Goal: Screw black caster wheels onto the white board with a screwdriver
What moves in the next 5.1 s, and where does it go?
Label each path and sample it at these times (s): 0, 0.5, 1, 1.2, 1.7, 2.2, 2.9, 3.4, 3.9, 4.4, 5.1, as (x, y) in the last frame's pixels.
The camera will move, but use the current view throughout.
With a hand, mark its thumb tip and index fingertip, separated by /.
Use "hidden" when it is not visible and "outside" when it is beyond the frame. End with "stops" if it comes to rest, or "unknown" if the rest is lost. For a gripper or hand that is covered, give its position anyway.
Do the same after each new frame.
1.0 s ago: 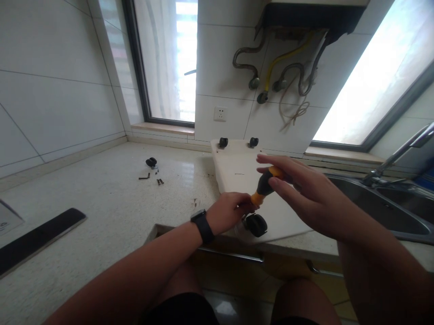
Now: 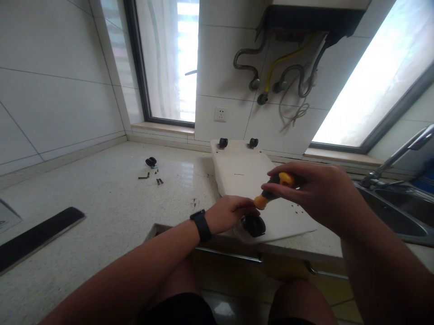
yellow and black screwdriver: (264, 198) (261, 195) (261, 197) (260, 195) (259, 195) (258, 197) (257, 191) stops
right hand: (261, 184)/(266, 177) (269, 187)/(259, 170) (267, 189)/(253, 166) (260, 184)/(258, 170) (264, 189)/(256, 175) (275, 188)/(256, 172) (265, 177)/(254, 165) (252, 176)/(263, 174) (259, 175)/(254, 167) (265, 177)/(252, 160) (266, 177)/(254, 157)

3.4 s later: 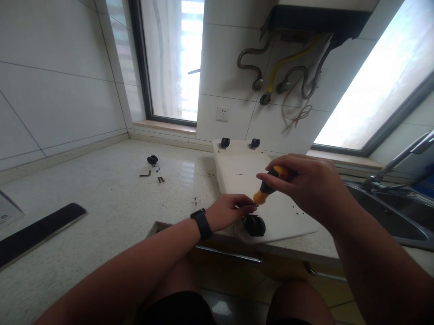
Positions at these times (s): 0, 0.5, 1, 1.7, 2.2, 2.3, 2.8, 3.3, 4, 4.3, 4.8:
left hand: (258, 210)/(259, 208) (255, 211)/(256, 208) (254, 209)/(258, 210) (253, 209)/(259, 209) (252, 209)/(258, 208) (252, 209)/(258, 209) (252, 210)/(258, 209) (251, 211)/(259, 209) (257, 234)/(259, 213) (259, 240)/(258, 215) (260, 239)/(259, 215)
right hand: (255, 176)/(266, 174) (262, 176)/(257, 168) (268, 178)/(256, 160) (270, 178)/(257, 158) (258, 174)/(263, 165) (263, 176)/(257, 155) (254, 179)/(275, 178) (262, 185)/(256, 171) (250, 188)/(253, 176) (255, 183)/(269, 188) (273, 198)/(256, 177)

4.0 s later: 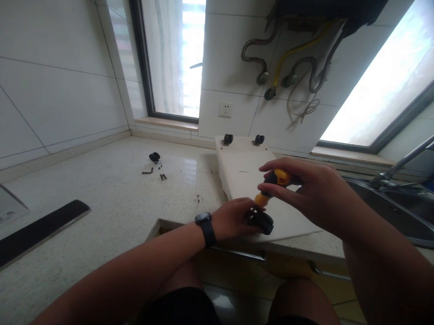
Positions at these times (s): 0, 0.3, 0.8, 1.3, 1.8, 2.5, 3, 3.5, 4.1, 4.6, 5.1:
yellow and black screwdriver: (264, 195) (269, 198) (266, 200) (271, 197) (268, 197) (268, 199) (267, 199) (336, 181) (302, 181) (272, 164) (245, 169)
black caster wheel: (262, 222) (262, 223) (262, 223) (261, 223) (261, 223) (261, 223) (261, 223) (260, 223) (242, 223) (213, 213) (210, 211)
left hand: (262, 233)/(264, 211) (265, 239)/(264, 213) (266, 238)/(265, 214) (265, 238)/(265, 211) (266, 238)/(264, 211) (266, 238)/(263, 216) (267, 237)/(266, 215) (268, 241)/(268, 209) (250, 235)/(262, 226) (217, 220)/(225, 220) (217, 219)/(228, 206)
right hand: (258, 186)/(260, 173) (262, 180)/(278, 186) (283, 197)/(264, 174) (272, 184)/(287, 174) (266, 188)/(275, 179) (273, 196)/(269, 180) (268, 202)/(270, 180) (376, 156)/(377, 150) (323, 160)/(323, 159) (286, 140)/(286, 138) (254, 148)/(251, 154)

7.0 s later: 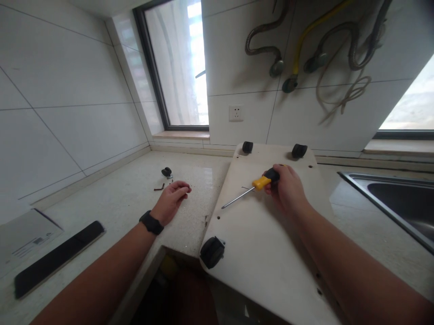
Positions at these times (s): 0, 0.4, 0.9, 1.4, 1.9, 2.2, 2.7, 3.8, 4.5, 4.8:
yellow and black screwdriver: (255, 186) (259, 186) (258, 185) (246, 181) (242, 180) (245, 178) (257, 180) (251, 215) (218, 210) (202, 220)
small dark screw: (189, 190) (212, 207) (215, 206) (201, 193) (198, 191) (202, 195) (211, 202) hidden hidden hidden
left hand: (189, 187)/(188, 186) (213, 206)/(212, 206) (217, 207)/(214, 206) (203, 194)/(199, 192) (201, 193)/(197, 191) (204, 197)/(202, 194) (214, 205)/(212, 203) (225, 216)/(229, 220) (234, 235)/(234, 235) (227, 235)/(231, 232)
right hand: (271, 164)/(276, 166) (278, 164)/(282, 167) (276, 163)/(283, 166) (266, 172)/(278, 168) (259, 177)/(271, 167) (263, 173)/(276, 162) (276, 168)/(287, 160) (255, 198)/(264, 171) (207, 224)/(197, 170) (208, 205)/(171, 174)

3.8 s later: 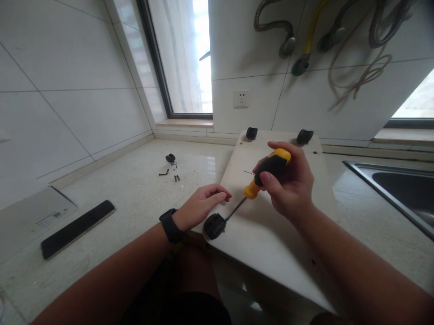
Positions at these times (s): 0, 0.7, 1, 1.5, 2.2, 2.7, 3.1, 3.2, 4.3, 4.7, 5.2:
yellow and black screwdriver: (254, 188) (223, 178) (208, 186) (213, 187) (226, 207) (214, 199) (217, 195) (217, 196) (225, 195) (220, 199) (214, 191)
left hand: (228, 194)/(232, 198) (236, 209)/(237, 210) (230, 209)/(234, 208) (231, 210)/(228, 207) (229, 213)/(236, 216) (229, 211)/(228, 213) unknown
right hand: (258, 173)/(268, 146) (212, 190)/(204, 142) (213, 173)/(179, 144) (195, 221)/(203, 174) (222, 209)/(192, 174) (205, 207)/(180, 168) (194, 214)/(208, 180) (200, 211)/(201, 178) (203, 203)/(214, 177) (225, 200)/(193, 159) (196, 203)/(210, 175)

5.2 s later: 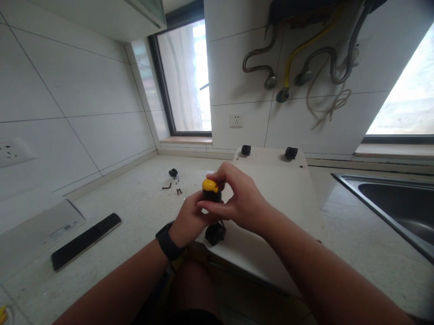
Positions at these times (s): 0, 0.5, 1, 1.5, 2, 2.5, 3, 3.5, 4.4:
yellow and black screwdriver: (213, 197) (216, 197) (217, 205) (219, 198) (215, 207) (215, 197) (216, 204) (214, 197) (214, 198)
left hand: (227, 214)/(220, 202) (226, 218)/(226, 205) (223, 217)/(224, 212) (229, 220)/(223, 209) (220, 221)/(228, 216) (229, 217)/(225, 202) (221, 219)/(224, 213) (225, 210)/(220, 210) (224, 215)/(226, 211)
right hand: (200, 206)/(210, 185) (205, 205)/(202, 181) (214, 202)/(196, 182) (200, 198)/(217, 184) (219, 206)/(197, 184) (202, 200)/(210, 186) (212, 205)/(194, 189) (201, 200)/(198, 181) (202, 205)/(198, 187)

